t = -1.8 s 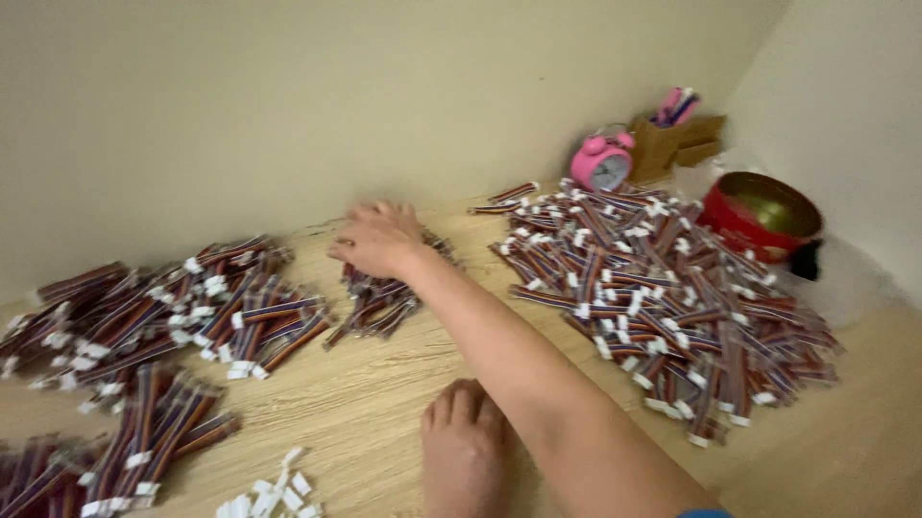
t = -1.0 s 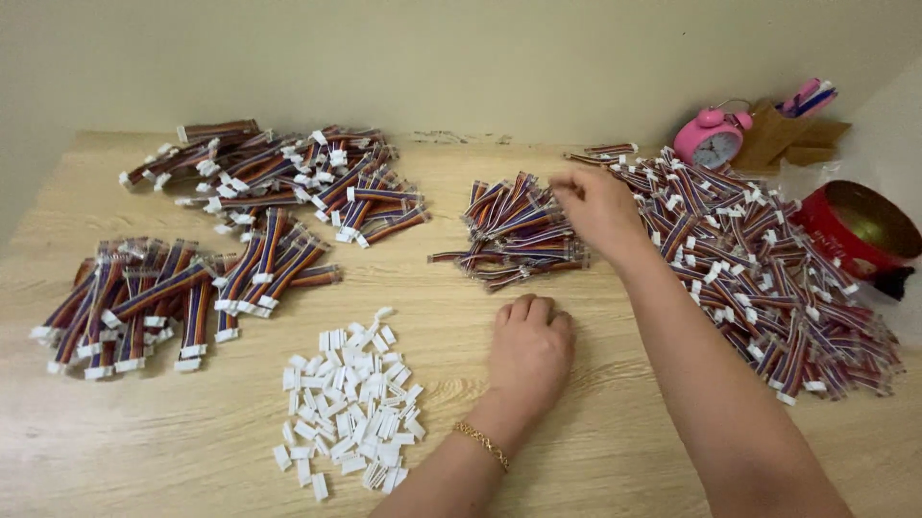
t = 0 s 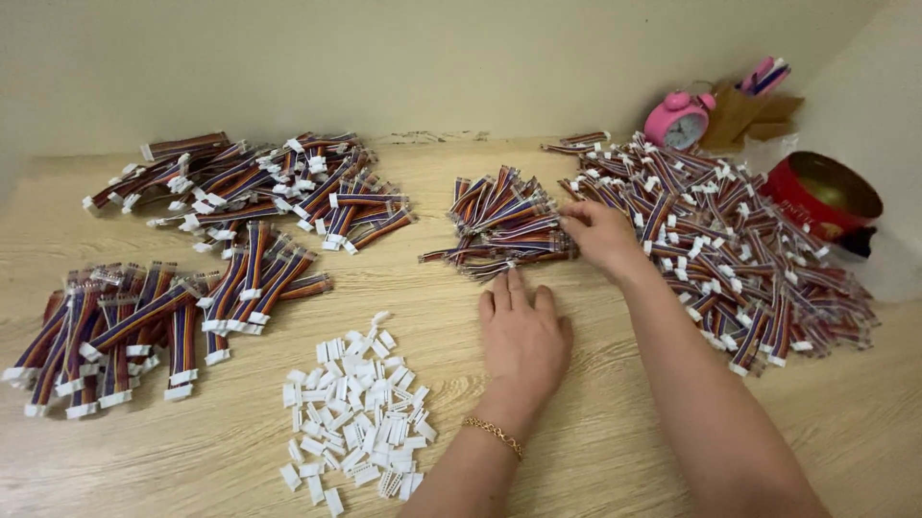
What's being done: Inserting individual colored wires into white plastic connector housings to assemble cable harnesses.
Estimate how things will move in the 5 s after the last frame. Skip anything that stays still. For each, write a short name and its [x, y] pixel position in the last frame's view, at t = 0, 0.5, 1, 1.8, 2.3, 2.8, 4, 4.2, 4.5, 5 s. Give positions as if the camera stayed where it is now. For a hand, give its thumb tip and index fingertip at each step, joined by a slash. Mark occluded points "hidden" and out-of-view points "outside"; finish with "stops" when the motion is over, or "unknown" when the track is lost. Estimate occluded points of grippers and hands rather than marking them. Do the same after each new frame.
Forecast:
multicolored ribbon cable: hidden hidden hidden [562, 322] [552, 369] [563, 357] [535, 398] [538, 387] [547, 371] [555, 366]
left hand: [564, 320]/[540, 291] [563, 319]/[538, 288] [561, 321]/[537, 290] [560, 344]/[557, 314] [553, 372]/[560, 381] [540, 391]/[540, 394] [535, 402]/[518, 415] [536, 415]/[528, 396] [538, 372]/[529, 364] [541, 359]/[539, 357]
right hand: [562, 229]/[560, 216] [540, 209]/[537, 192] [548, 239]/[546, 216] [571, 312]/[562, 286] [566, 356]/[556, 340] [589, 331]/[582, 302] [548, 402]/[540, 399] [552, 389]/[552, 402] [552, 380]/[550, 392] [554, 376]/[548, 383]

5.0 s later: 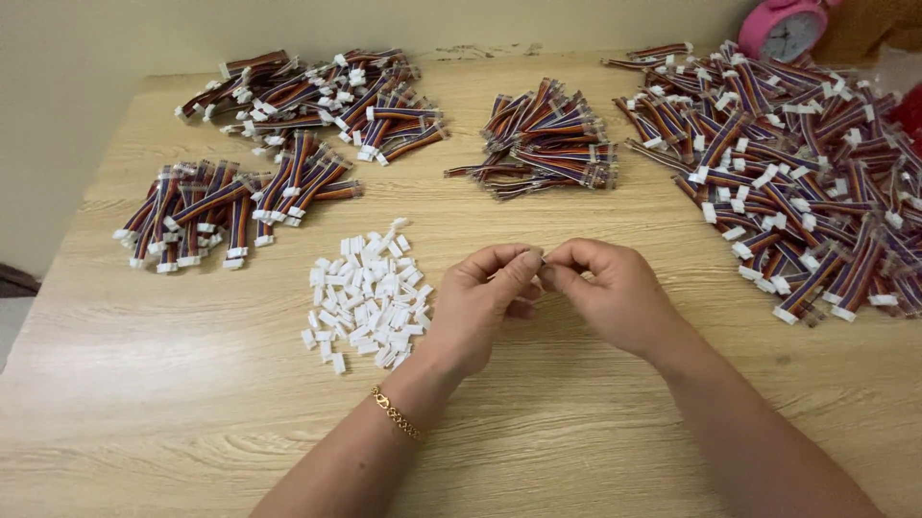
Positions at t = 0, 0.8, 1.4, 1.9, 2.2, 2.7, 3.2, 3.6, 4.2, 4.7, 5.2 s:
multicolored ribbon cable: [549, 265] [545, 249] [542, 275] [535, 276] [531, 281] [525, 290] [530, 286] stops
left hand: [535, 256]/[538, 257] [392, 219]/[385, 219] [511, 283]/[507, 256] [493, 270]/[498, 246] [492, 275]/[503, 258] [492, 277]/[505, 260] [500, 281]/[505, 262] [498, 279]/[507, 271] [501, 281]/[509, 278] stops
right hand: [546, 274]/[538, 280] [548, 263]/[541, 264] [545, 280]/[546, 293] [539, 289]/[541, 303] [537, 294]/[544, 308] [537, 299]/[544, 315] [537, 296]/[548, 311] [542, 297]/[552, 314] [541, 301]/[553, 313] [543, 295]/[550, 311] [540, 295]/[538, 301]

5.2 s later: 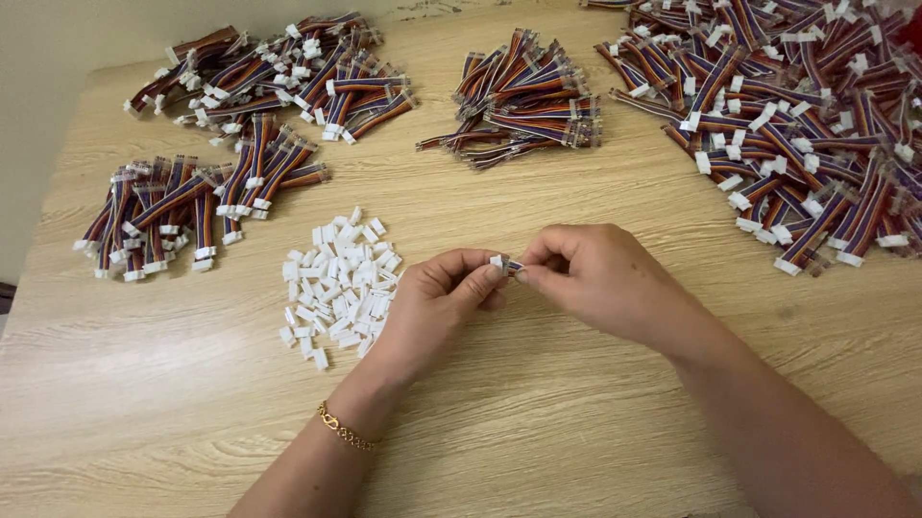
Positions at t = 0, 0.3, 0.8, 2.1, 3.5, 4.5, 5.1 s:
left hand: [496, 269]/[504, 264] [494, 267]/[505, 266] [495, 267]/[504, 261] [501, 272]/[508, 266] [504, 274]/[513, 264] [494, 276]/[509, 270] [506, 285]/[514, 274]
right hand: [533, 280]/[531, 287] [532, 280]/[531, 285] [530, 275]/[534, 288] [532, 279]/[533, 294] [530, 276]/[547, 294] [531, 287]/[537, 310] [532, 285]/[540, 307]

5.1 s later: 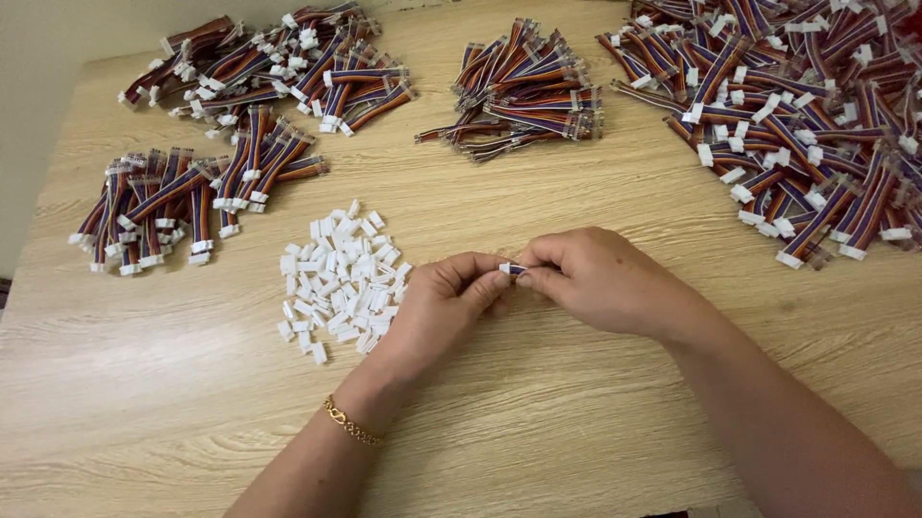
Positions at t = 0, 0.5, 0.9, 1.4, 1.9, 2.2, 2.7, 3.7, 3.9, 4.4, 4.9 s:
left hand: [505, 280]/[513, 269] [503, 277]/[508, 261] [506, 279]/[511, 263] [497, 276]/[504, 260] [502, 279]/[511, 265] [497, 270]/[503, 257] [501, 275]/[508, 263] [498, 269]/[505, 257] [506, 279]/[511, 269] [488, 274]/[486, 249] [501, 279]/[497, 257]
right hand: [532, 280]/[539, 302] [525, 273]/[533, 295] [525, 270]/[526, 289] [524, 270]/[516, 281] [525, 280]/[517, 277] [522, 267]/[513, 273] [529, 277]/[531, 294] [515, 287]/[531, 303] [517, 294]/[532, 303] [601, 126]/[598, 116] [563, 120]/[569, 88]

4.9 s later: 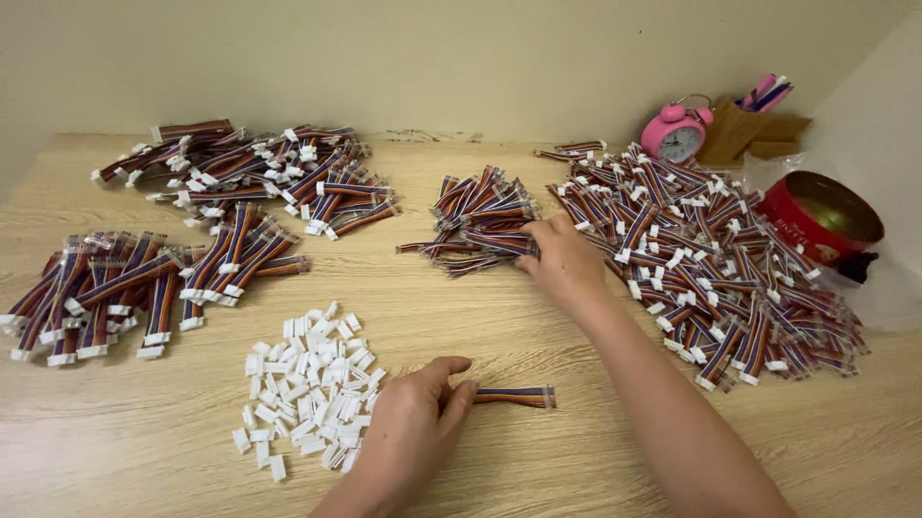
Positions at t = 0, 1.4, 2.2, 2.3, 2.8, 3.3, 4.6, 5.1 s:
multicolored ribbon cable: [507, 243] [469, 278] [468, 349] [464, 350] [454, 339] [455, 344] stops
left hand: [469, 390]/[465, 368] [464, 344]/[459, 310] [422, 316]/[432, 309] [429, 319]/[437, 315] [439, 332]/[445, 320] [419, 329]/[446, 326] [445, 355]/[450, 350] [441, 342]/[445, 343]
right hand: [520, 252]/[525, 228] [505, 302]/[494, 310] [500, 361]/[486, 358] [495, 343]/[477, 338] [456, 348]/[451, 356] [463, 352]/[457, 360] [451, 364]/[447, 374] [458, 362]/[449, 370]

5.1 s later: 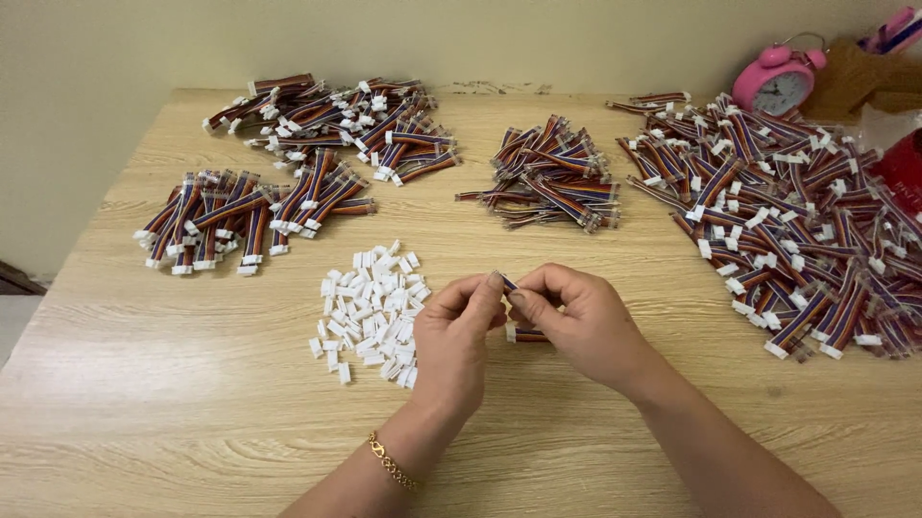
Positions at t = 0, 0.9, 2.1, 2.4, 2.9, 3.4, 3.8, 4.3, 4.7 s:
multicolored ribbon cable: [513, 288] [517, 295] [552, 267] [530, 264] [533, 274] stops
white plastic connector housing: hidden hidden hidden [477, 248] [505, 265] [512, 271] stops
left hand: [499, 279]/[504, 281] [503, 280]/[505, 271] [408, 237]/[401, 234] [472, 233]/[474, 228] [493, 256]/[501, 241] [499, 260]/[509, 248] stops
right hand: [515, 299]/[506, 306] [521, 306]/[510, 311] [539, 255]/[533, 265] [535, 265]/[531, 280] [546, 282]/[545, 300] [545, 291]/[547, 303] stops

